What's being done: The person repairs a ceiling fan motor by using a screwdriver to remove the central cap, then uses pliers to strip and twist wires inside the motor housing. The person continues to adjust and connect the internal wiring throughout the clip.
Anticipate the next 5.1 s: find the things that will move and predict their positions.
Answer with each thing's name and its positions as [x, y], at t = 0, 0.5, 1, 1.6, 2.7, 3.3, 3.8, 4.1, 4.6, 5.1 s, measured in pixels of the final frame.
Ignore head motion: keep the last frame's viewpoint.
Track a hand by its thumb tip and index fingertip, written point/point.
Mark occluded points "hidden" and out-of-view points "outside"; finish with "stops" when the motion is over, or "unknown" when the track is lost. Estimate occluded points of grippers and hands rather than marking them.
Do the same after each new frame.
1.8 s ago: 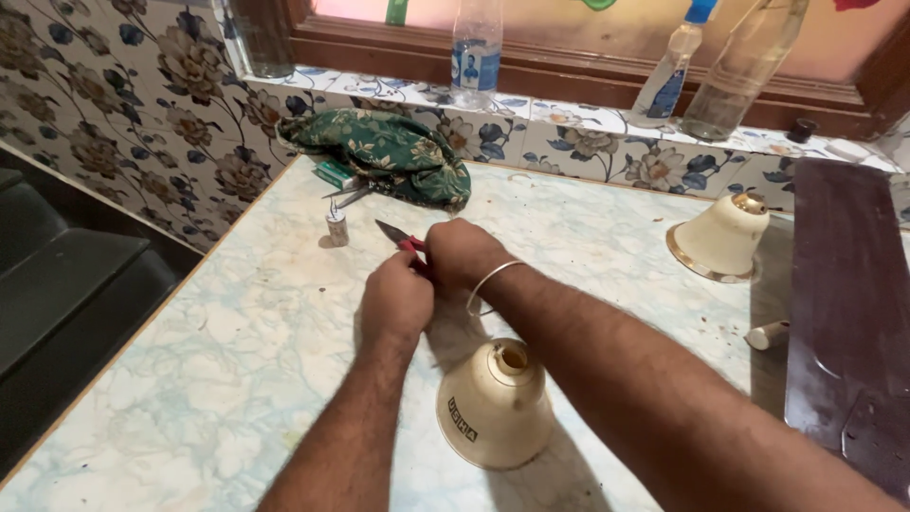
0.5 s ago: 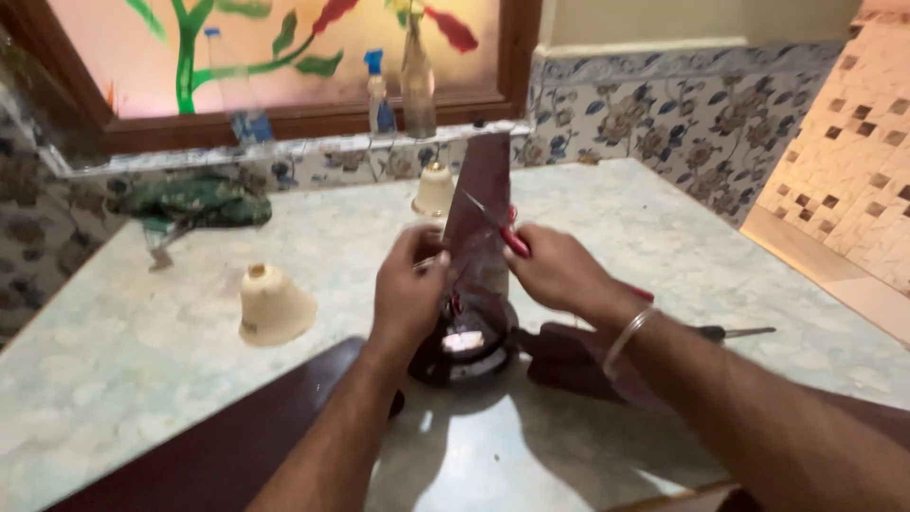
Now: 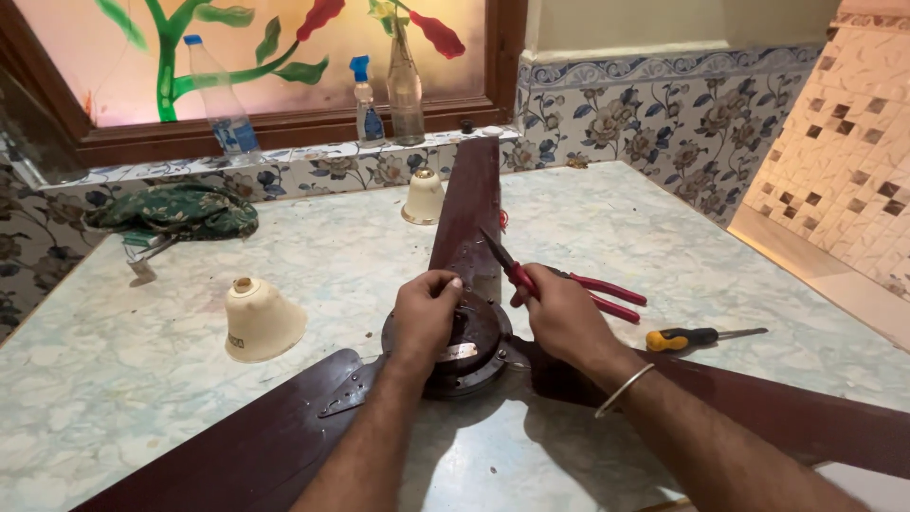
red-handled needle-nose pliers: [518, 274] [504, 285] [498, 286] [492, 281] [495, 277] [493, 278] [644, 118] [527, 261] [493, 283] [495, 282]
thin fan motor wires: [461, 307] [477, 292] [477, 292] [478, 293] [475, 288] [472, 289] [471, 297] [471, 291] stops
left hand: [460, 280]/[462, 280] [477, 279]/[480, 282] [476, 283]/[479, 281] [475, 281]/[477, 284] [470, 286]/[473, 280] [466, 285]/[465, 275] [469, 287]/[467, 283] [468, 278]/[468, 274] [472, 279]/[478, 282] [474, 282]/[476, 281]
right hand: [523, 292]/[519, 286] [522, 309]/[511, 267] [517, 303]/[508, 271] [508, 297]/[507, 280] [502, 289]/[501, 270] [502, 285]/[494, 272] [631, 143]/[627, 148] [538, 276]/[526, 258] [509, 304]/[495, 287] [505, 291]/[516, 285]

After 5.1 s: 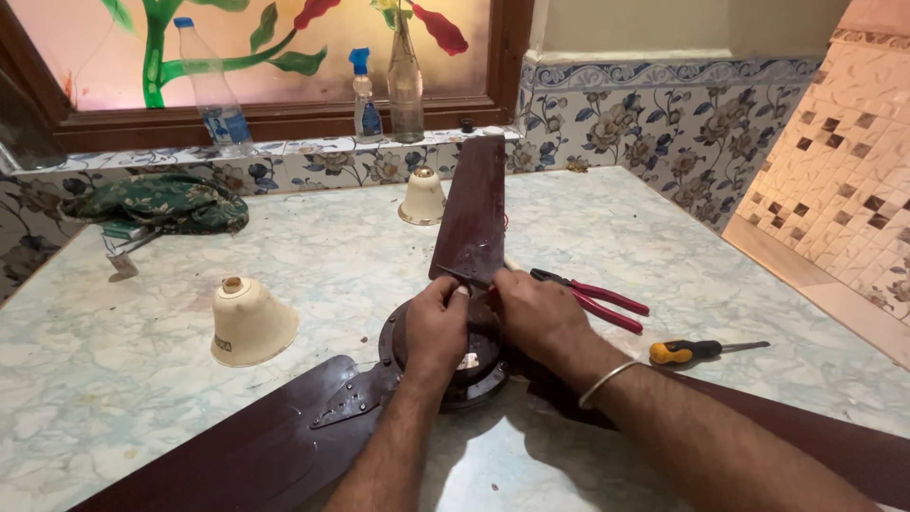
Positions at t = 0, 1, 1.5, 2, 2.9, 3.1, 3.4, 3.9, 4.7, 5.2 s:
red-handled needle-nose pliers: [486, 289] [493, 291] [487, 289] [489, 290] [487, 279] [572, 200] [615, 153] [548, 283] [521, 432] [521, 433]
left hand: [464, 289]/[466, 288] [467, 290]/[470, 288] [467, 289]/[471, 289] [465, 297]/[472, 291] [463, 289]/[467, 284] [467, 291]/[465, 283] [467, 295]/[467, 290] [466, 284]/[469, 289] [461, 286]/[462, 267] [458, 284]/[458, 266]
right hand: [498, 298]/[509, 291] [512, 314]/[500, 298] [514, 312]/[503, 277] [518, 311]/[502, 267] [495, 289]/[502, 281] [552, 162]/[567, 178] [624, 181]/[617, 178] [538, 305]/[528, 289] [505, 429]/[498, 415] [500, 430]/[497, 416]

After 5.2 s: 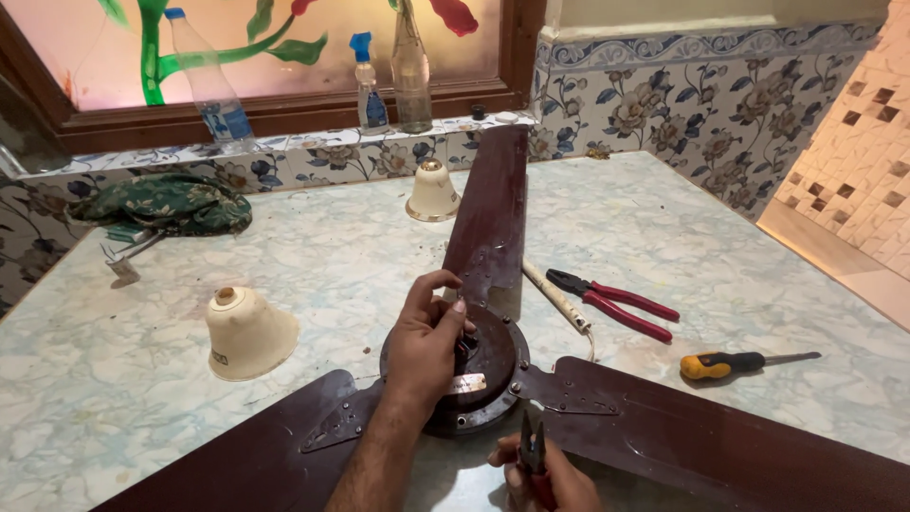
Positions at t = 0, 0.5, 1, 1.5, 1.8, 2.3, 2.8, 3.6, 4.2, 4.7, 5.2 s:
red-handled needle-nose pliers: [535, 464] [538, 463] [541, 466] [541, 464] [538, 465] [541, 465] [520, 482] [502, 302] [541, 296] [528, 317] [522, 318]
thin fan motor wires: [464, 333] [465, 334] [462, 332] [457, 337] [454, 335] [456, 339] [468, 328] [468, 317] [471, 317] [480, 325] [480, 323]
left hand: [463, 302]/[463, 282] [461, 304]/[456, 286] [460, 304]/[470, 289] [459, 369]/[448, 343] [450, 348]/[437, 338] [453, 360]/[450, 322] [470, 310]/[472, 300] [467, 298]/[470, 301] stops
right hand: [512, 460]/[509, 443] [513, 459]/[510, 442] [513, 460]/[510, 443] [515, 460]/[514, 443] [514, 465]/[509, 446] [517, 463]/[513, 441] [523, 480]/[511, 449] [511, 310]/[498, 295] [536, 319]/[541, 307] [499, 346]/[508, 327] [497, 342]/[504, 326]

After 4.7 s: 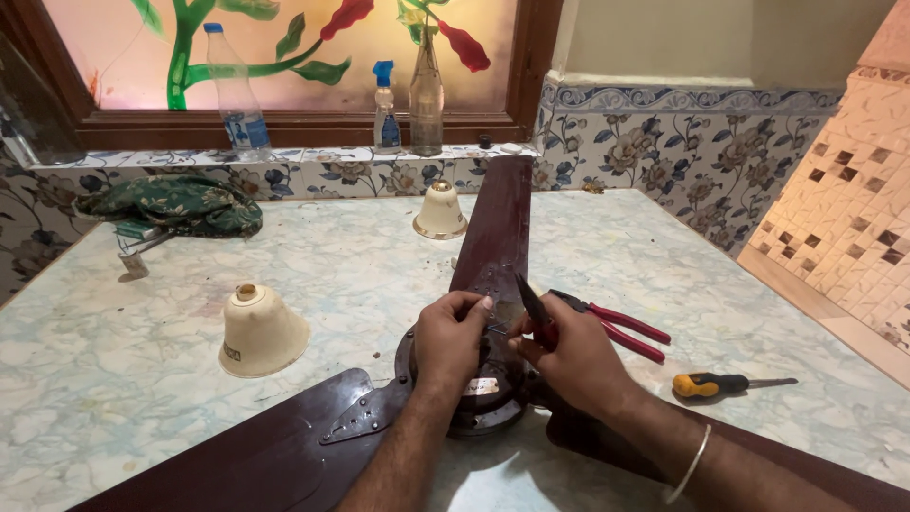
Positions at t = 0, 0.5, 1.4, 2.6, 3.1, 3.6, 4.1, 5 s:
red-handled needle-nose pliers: [542, 321] [537, 321] [565, 287] [539, 292] [539, 299] [546, 275] [502, 297] [485, 300]
thin fan motor wires: [496, 327] [497, 325] [492, 317] [478, 322] [478, 327] [482, 326] stops
left hand: [489, 301]/[487, 306] [488, 300]/[486, 306] [488, 301]/[487, 306] [497, 333]/[468, 302] [475, 345]/[467, 330] [470, 309]/[471, 312] [472, 302]/[470, 304] [477, 309]/[477, 306]
right hand: [514, 346]/[523, 330] [514, 342]/[519, 328] [532, 302]/[543, 299] [516, 306]/[529, 296] [520, 312]/[533, 297] [526, 284]/[522, 249] [526, 318]/[495, 279] [512, 324]/[487, 288]

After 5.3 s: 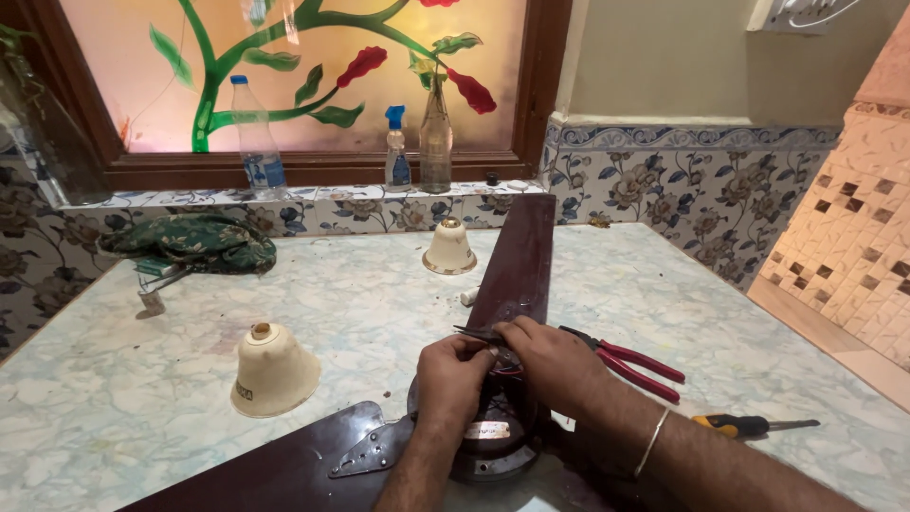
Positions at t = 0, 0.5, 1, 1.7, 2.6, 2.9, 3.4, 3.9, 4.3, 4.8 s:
red-handled needle-nose pliers: [496, 340] [497, 339] [496, 342] [501, 342] [508, 335] [506, 331] [510, 334] [696, 144] [621, 296] [653, 370]
thin fan motor wires: [503, 368] [506, 373] [507, 375] [502, 373] [502, 375] [502, 376] [506, 384] [503, 389] [496, 379] [502, 379]
right hand: [523, 362]/[501, 327] [525, 359]/[501, 318] [519, 359]/[506, 332] [517, 357]/[521, 344] [504, 358]/[509, 349] [524, 341]/[519, 321] [524, 346]/[520, 329] [670, 162]/[674, 174] [612, 313]/[609, 309] [641, 388]/[652, 392]

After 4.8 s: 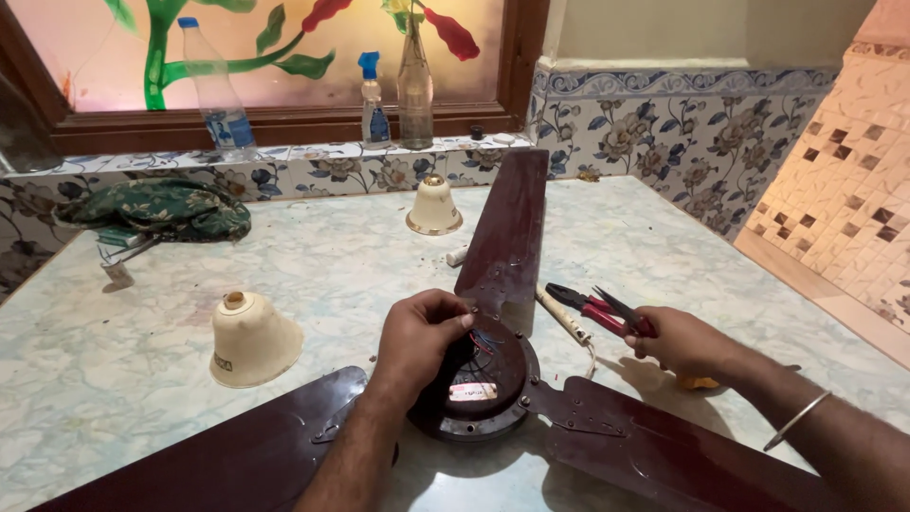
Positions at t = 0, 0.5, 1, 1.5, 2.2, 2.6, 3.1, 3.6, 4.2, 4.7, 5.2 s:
red-handled needle-nose pliers: [636, 321] [639, 320] [641, 341] [627, 347] [611, 349] [648, 347] stops
thin fan motor wires: [482, 338] [478, 337] [463, 338] [463, 338] [473, 342] [456, 330] [457, 331] [455, 323] [466, 324] [460, 319] [465, 331]
left hand: [470, 320]/[472, 315] [470, 325]/[469, 319] [434, 393]/[431, 379] [461, 476]/[458, 467] [479, 329]/[477, 312] [456, 311]/[454, 305] [462, 315]/[460, 305] [453, 305]/[454, 302] [474, 309]/[479, 300] [466, 296]/[462, 293] [479, 323]/[456, 315]
right hand: [623, 340]/[634, 343] [626, 335]/[637, 329] [623, 354]/[646, 351] [630, 362]/[646, 363] [608, 360]/[630, 360] [529, 305]/[524, 308] [423, 480]/[429, 470] [422, 482]/[430, 475] [433, 486]/[435, 477] stops

